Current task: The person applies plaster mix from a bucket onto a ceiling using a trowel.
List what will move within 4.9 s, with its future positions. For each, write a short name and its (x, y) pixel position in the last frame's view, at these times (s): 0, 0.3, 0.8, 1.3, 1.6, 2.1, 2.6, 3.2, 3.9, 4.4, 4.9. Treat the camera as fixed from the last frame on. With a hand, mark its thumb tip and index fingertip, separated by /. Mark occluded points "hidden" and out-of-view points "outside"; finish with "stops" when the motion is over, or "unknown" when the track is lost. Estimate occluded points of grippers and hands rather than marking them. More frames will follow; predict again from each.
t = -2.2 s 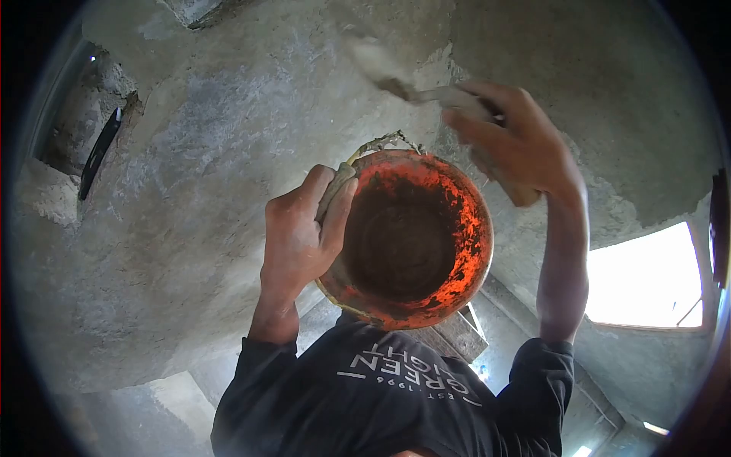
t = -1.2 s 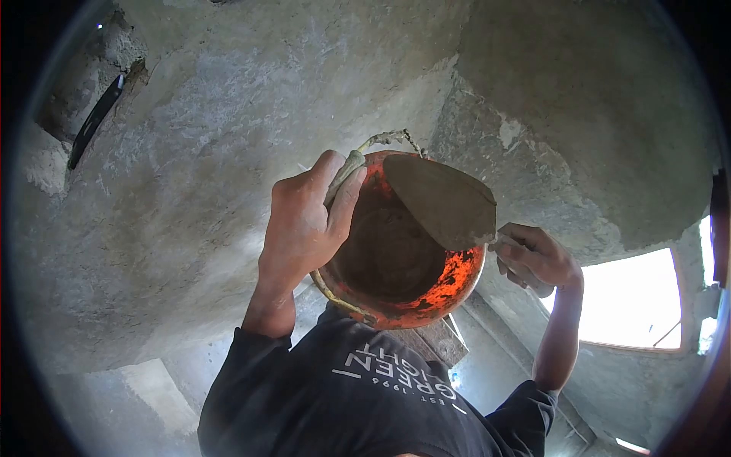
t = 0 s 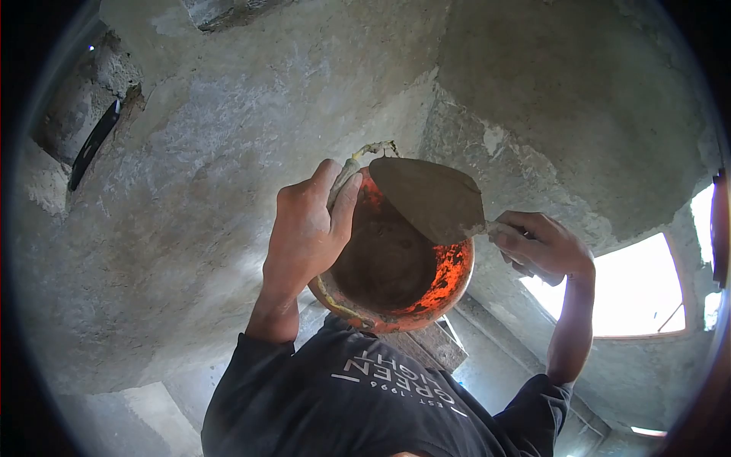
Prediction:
orange plaster bucket: (388, 251) (391, 252) (383, 247) (386, 243) (401, 238) (420, 245) (434, 240) (436, 243) (444, 237) (448, 251) (409, 231)
metal plastering trowel: (439, 203) (438, 195) (454, 213) (451, 251) (468, 258) (474, 278) (444, 296) (424, 298) (423, 289) (427, 276) (516, 235)
left hand: (357, 179)/(337, 190) (365, 179)/(343, 188) (324, 188)/(311, 194) (320, 210)/(303, 222) (362, 196)/(337, 203) (409, 203)/(385, 205) (431, 208)/(409, 205) (429, 197)/(401, 201) (425, 195)/(403, 201) (416, 186)/(400, 199) (347, 166)/(338, 163)
right hand: (497, 236)/(496, 240) (499, 230)/(498, 233) (509, 259)/(505, 241) (496, 279)/(499, 261) (513, 283)/(514, 269) (518, 306)/(515, 290) (481, 321)/(473, 309) (466, 336)/(459, 315) (456, 321)/(451, 299) (463, 326)/(465, 306) (523, 296)/(521, 279)

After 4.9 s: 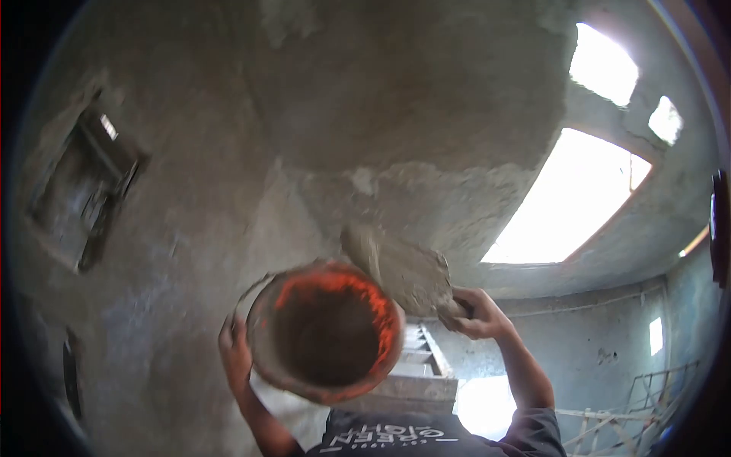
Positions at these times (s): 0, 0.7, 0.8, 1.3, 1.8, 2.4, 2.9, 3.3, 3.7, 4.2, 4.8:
orange plaster bucket: (326, 331) (311, 328) (311, 323) (309, 317) (309, 316) (311, 319) (312, 319) stops
metal plastering trowel: (409, 278) (543, 43) (551, 41) (528, 54) (513, 31) (459, 49) (495, 25) (485, 10) (423, 34) (435, 21) (465, 21)
left hand: (240, 318)/(237, 314) (228, 331)/(222, 328) (230, 323)/(224, 321) (229, 309)/(224, 308) (226, 311)/(220, 310) (226, 328)/(222, 329) (230, 327)/(224, 327) (229, 330)/(226, 330) stops
right hand: (450, 324)/(443, 306) (540, 85)/(552, 79) (544, 79)/(560, 72) (528, 103)/(542, 85) (526, 80)/(536, 62) (482, 99)/(487, 77) (498, 68)/(509, 50) (484, 59)/(495, 39) (453, 81)/(456, 58) (460, 67)/(466, 45) (475, 69)/(485, 50)

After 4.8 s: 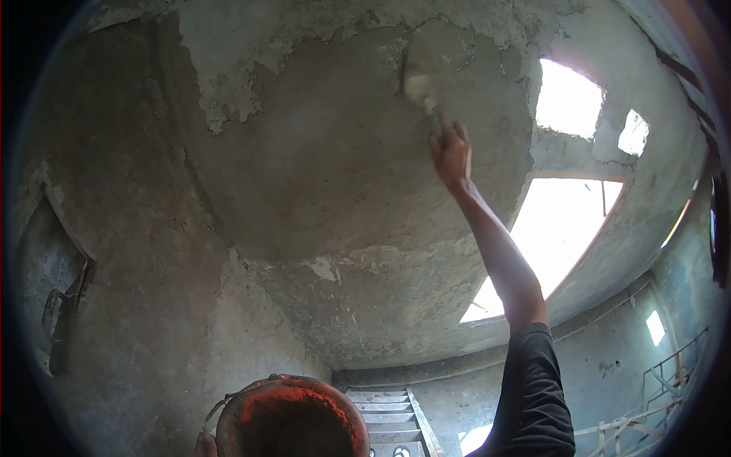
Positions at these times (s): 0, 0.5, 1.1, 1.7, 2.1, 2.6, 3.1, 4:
metal plastering trowel: (419, 80) (447, 73) (425, 84) (423, 101) (440, 76) (463, 79) (488, 83) (389, 101)
left hand: (207, 439)/(206, 434) (209, 441)/(207, 435) (207, 440)/(206, 435) (209, 438)/(205, 433) (210, 440)/(208, 435) (210, 442)/(204, 433) (217, 445)/(206, 433) (220, 455)/(211, 440)
right hand: (434, 137)/(444, 112) (452, 128)/(465, 105) (438, 146)/(448, 121) (440, 162)/(448, 139) (453, 130)/(459, 107) (464, 129)/(477, 110) (478, 126)/(494, 111) (408, 152)/(419, 133)

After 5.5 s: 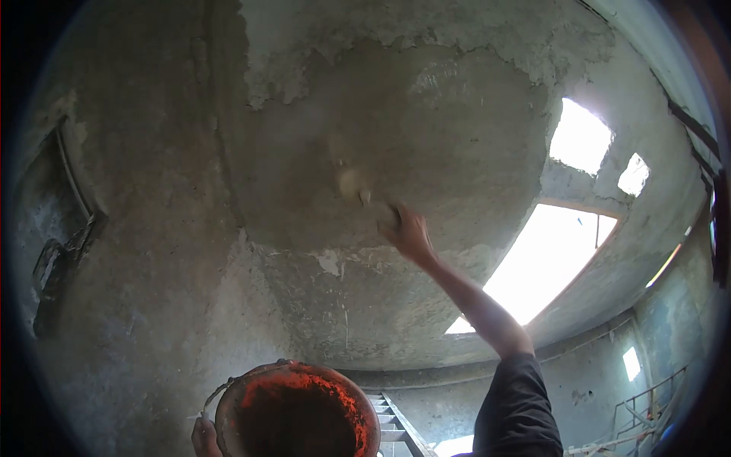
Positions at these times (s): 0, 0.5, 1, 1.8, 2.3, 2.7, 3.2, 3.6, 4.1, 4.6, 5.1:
orange plaster bucket: (297, 419) (315, 433) (342, 436) (294, 437) (282, 443) (286, 451) (288, 453) (289, 456) outside (313, 446) (349, 404)
metal plastering trowel: (351, 177) (415, 364) (448, 392) (416, 399) (409, 401) (409, 401) (408, 401) (408, 401) (412, 402) (418, 399) (427, 397)
left hand: (207, 423)/(202, 418) (223, 421)/(206, 410) (261, 419)/(251, 412) (216, 447)/(189, 435) (203, 456)/(191, 444) (196, 429)/(192, 420) (186, 420)/(194, 417) (181, 421)/(189, 432) outside (256, 410)/(263, 419) (331, 362)/(327, 374)
right hand: (379, 224)/(389, 204) (452, 404)/(457, 385) (436, 427)/(435, 430) (407, 441)/(416, 437) (407, 443)/(414, 438) (409, 443)/(415, 440) (408, 443)/(411, 438) (411, 443)/(413, 439) (411, 445)/(416, 440) (413, 444)/(418, 438) (417, 443)/(425, 436)

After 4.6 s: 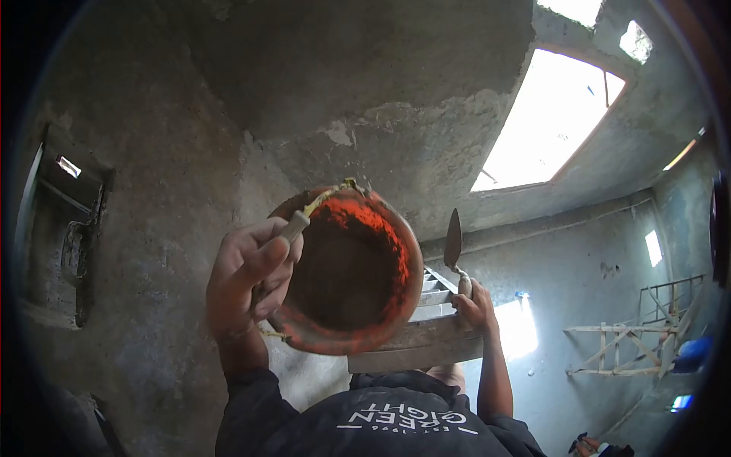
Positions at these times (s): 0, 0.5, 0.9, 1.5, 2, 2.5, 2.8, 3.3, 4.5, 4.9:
orange plaster bucket: (345, 271) (381, 241) (388, 237) (425, 195) (439, 143) (426, 214) (410, 246) (403, 293) (450, 286) (458, 286)
metal plastering trowel: (453, 244) (462, 242) (462, 242) (456, 250) (466, 249) (510, 264) (532, 279) (487, 269) (501, 288) (471, 313)
left hand: (276, 231)/(291, 258) (354, 197)/(354, 214) (378, 205)/(373, 217) (403, 177)/(392, 189) (428, 147)/(412, 157) (440, 235)/(427, 249) (329, 258)/(328, 295) (328, 296)/(337, 328) (405, 278)/(379, 281) (418, 277)/(392, 276)
right hand: (457, 295)/(461, 289) (461, 294)/(468, 287) (454, 296)/(465, 288) (450, 301)/(461, 289) (454, 299)/(466, 291) (486, 302)/(493, 307) (505, 330)/(509, 329) (498, 348)/(507, 327) (518, 278)/(525, 277) (516, 319)/(515, 309)

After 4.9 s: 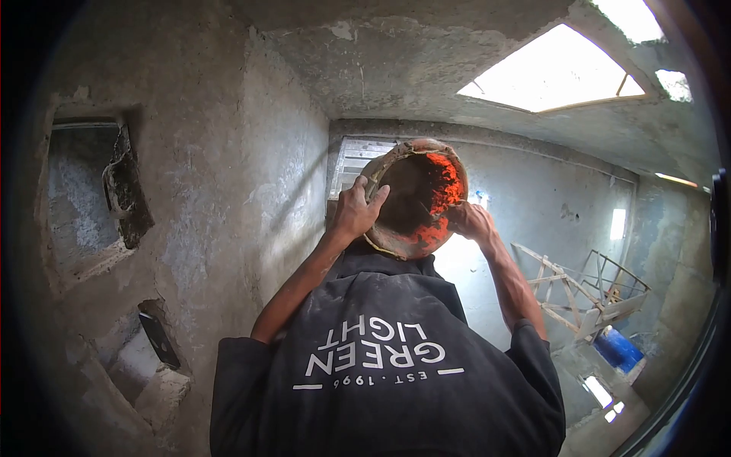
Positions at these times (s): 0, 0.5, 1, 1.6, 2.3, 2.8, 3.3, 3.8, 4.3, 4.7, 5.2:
orange plaster bucket: (411, 199) (415, 200) (417, 200) (396, 188) (379, 188) (373, 191) (375, 192) (372, 190) (365, 194) (367, 194) (373, 192)
metal plastering trowel: (420, 211) (410, 218) (398, 220) (396, 204) (466, 87) outside outside outside outside outside outside
left hand: (387, 189)/(370, 180) (388, 190)/(364, 181) (386, 190)/(365, 187) (328, 172)/(335, 207) (317, 184)/(317, 207) (314, 191)/(312, 211) (316, 190)/(312, 209) (315, 190)/(310, 206) (311, 203)/(305, 196) (308, 195)/(305, 213) (314, 191)/(312, 211)
right hand: (450, 227)/(452, 219) (443, 236)/(441, 223) (432, 234)/(431, 224) (436, 235)/(437, 222) (463, 143)/(462, 137) (558, 5)/(577, 10) (533, 4)/(554, 3) outside outside outside (513, 6)/(532, 0)

